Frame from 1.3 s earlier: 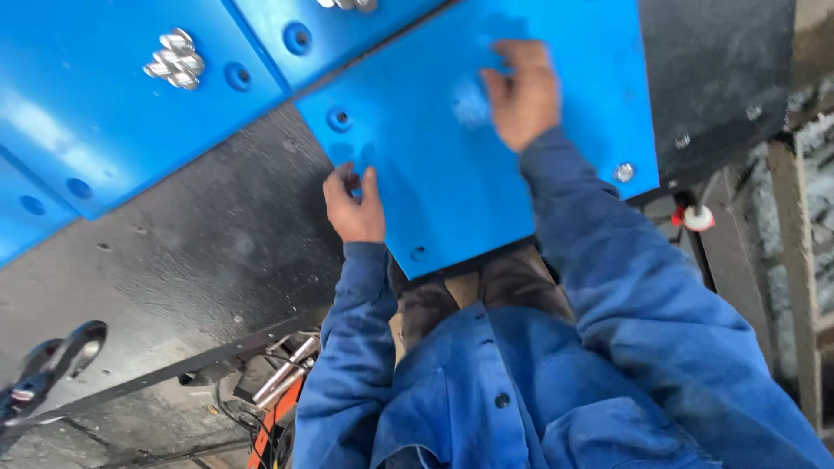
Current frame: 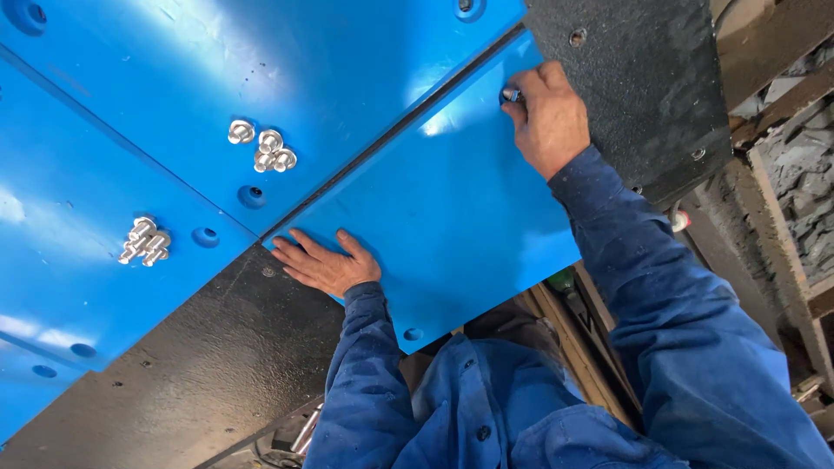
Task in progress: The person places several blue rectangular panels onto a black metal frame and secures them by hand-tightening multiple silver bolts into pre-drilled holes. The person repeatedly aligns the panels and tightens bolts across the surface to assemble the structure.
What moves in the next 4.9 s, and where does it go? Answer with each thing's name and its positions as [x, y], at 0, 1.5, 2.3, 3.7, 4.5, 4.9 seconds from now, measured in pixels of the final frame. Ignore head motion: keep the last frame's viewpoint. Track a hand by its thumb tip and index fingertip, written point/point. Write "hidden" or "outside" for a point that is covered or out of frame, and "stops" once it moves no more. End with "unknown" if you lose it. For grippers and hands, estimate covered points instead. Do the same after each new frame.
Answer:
blue rectangular panel: [437, 202] [432, 204] [434, 202] [456, 209] stops
silver bolt: [512, 95] [513, 93] [513, 89] [508, 96] [487, 130] [487, 130]
silver bolt: [283, 160] [283, 160] [283, 160] [283, 160] [324, 217] [425, 343]
left hand: [338, 231]/[288, 231] [339, 229]/[289, 230] [339, 228]/[290, 229] [335, 230]/[284, 234] [320, 255]/[282, 250] [358, 357]/[345, 348]
right hand: [509, 107]/[514, 83] [510, 103]/[519, 88] [509, 102]/[527, 86] [513, 110]/[516, 97] [331, 213]/[333, 204] [424, 353]/[419, 329]

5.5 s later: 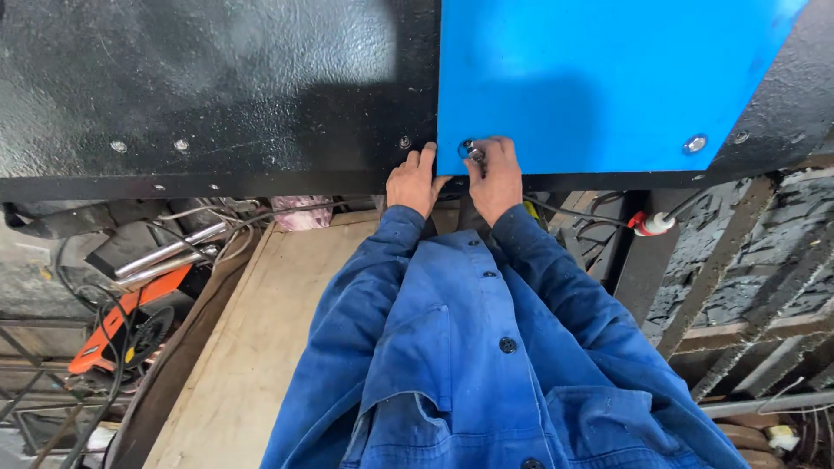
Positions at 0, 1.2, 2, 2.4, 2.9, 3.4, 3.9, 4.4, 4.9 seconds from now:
blue rectangular panel: [599, 52] [599, 52] [599, 52] [599, 52] [621, 29] [618, 29] [601, 48] stops
left hand: [449, 172]/[431, 142] [449, 182]/[428, 140] [450, 188]/[431, 144] [445, 96]/[431, 85] outside outside [404, 89]/[389, 78] [439, 180]/[422, 141] [443, 175]/[428, 151]

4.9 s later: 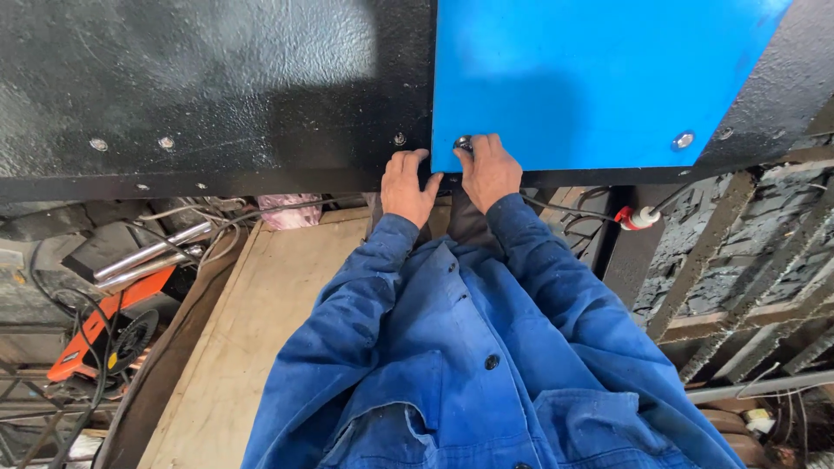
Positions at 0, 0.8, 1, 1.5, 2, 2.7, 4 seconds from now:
blue rectangular panel: [593, 52] [593, 52] [593, 52] [610, 11] [602, 22] [605, 27] [589, 39]
silver bolt: [463, 145] [472, 143] [476, 141] [481, 139] [482, 140] [482, 141] [474, 142]
left hand: [439, 175]/[425, 151] [476, 154]/[460, 147] [482, 149]/[470, 148] [491, 144]/[469, 145] [478, 155]/[468, 144] [484, 150]/[480, 143] [476, 155]/[466, 145]
right hand: [459, 151]/[471, 143] [541, 115]/[547, 115] [636, 106]/[648, 101] [733, 73]/[780, 63] [723, 68]/[775, 54] [720, 72]/[774, 52] [571, 169]/[563, 171]

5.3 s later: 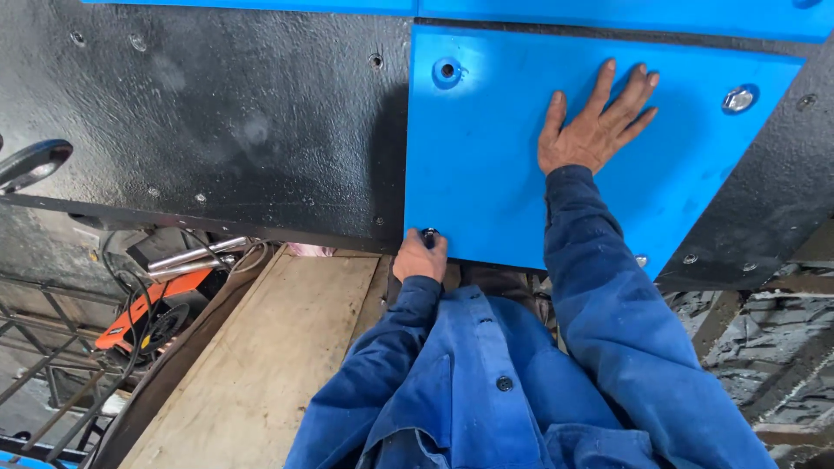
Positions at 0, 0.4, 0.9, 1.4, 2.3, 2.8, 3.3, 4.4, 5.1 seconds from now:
left hand: [438, 235]/[423, 241] [431, 212]/[418, 198] [430, 116]/[446, 72] [403, 109]/[377, 94] [422, 137]/[385, 115] [421, 140]/[384, 118] [422, 138]/[386, 118] [421, 150]/[381, 131] [416, 147]/[380, 127]
right hand: [559, 93]/[613, 64] [560, 98]/[611, 68] [560, 102]/[614, 67] [561, 102]/[615, 70] [461, 113]/[443, 81] [465, 106]/[457, 85] unknown

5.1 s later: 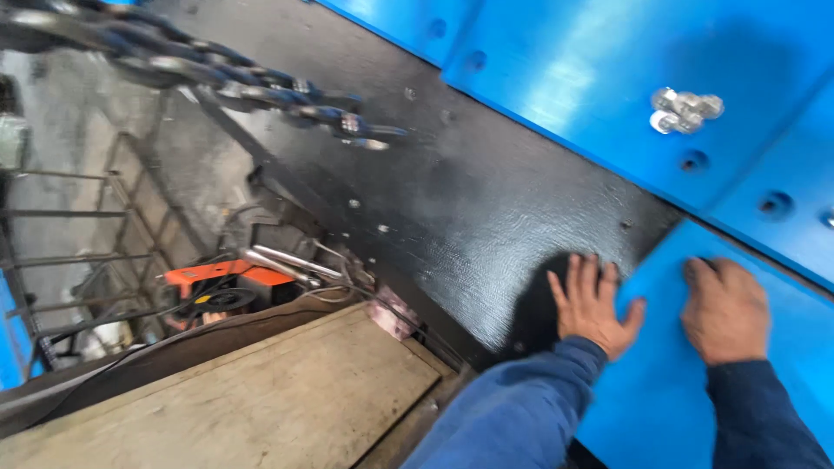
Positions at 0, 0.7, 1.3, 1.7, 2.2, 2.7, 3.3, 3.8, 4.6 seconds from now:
right hand: [694, 284]/[695, 269] [691, 273]/[705, 262] [685, 262]/[712, 274] [690, 272]/[712, 266] [687, 270]/[712, 268] [689, 270]/[714, 267] stops

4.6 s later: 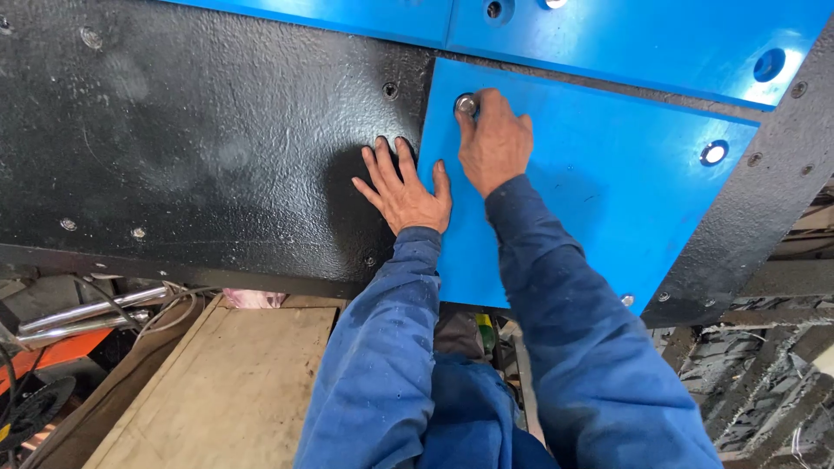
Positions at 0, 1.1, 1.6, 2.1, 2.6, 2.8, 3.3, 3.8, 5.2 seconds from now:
left hand: [438, 163]/[398, 138] [440, 165]/[400, 141] [438, 163]/[399, 139] [438, 165]/[399, 140] [440, 170]/[396, 145] [436, 167]/[392, 141] [440, 167]/[401, 142] [502, 52]/[500, 9] [496, 58]/[492, 34]
right hand: [462, 113]/[475, 105] [529, 59]/[564, 33] [539, 83]/[576, 51] [521, 232]/[547, 209] [525, 232]/[549, 210] [521, 233]/[546, 211] [595, 105]/[640, 89] [603, 95]/[645, 84] [746, 104]/[786, 104]

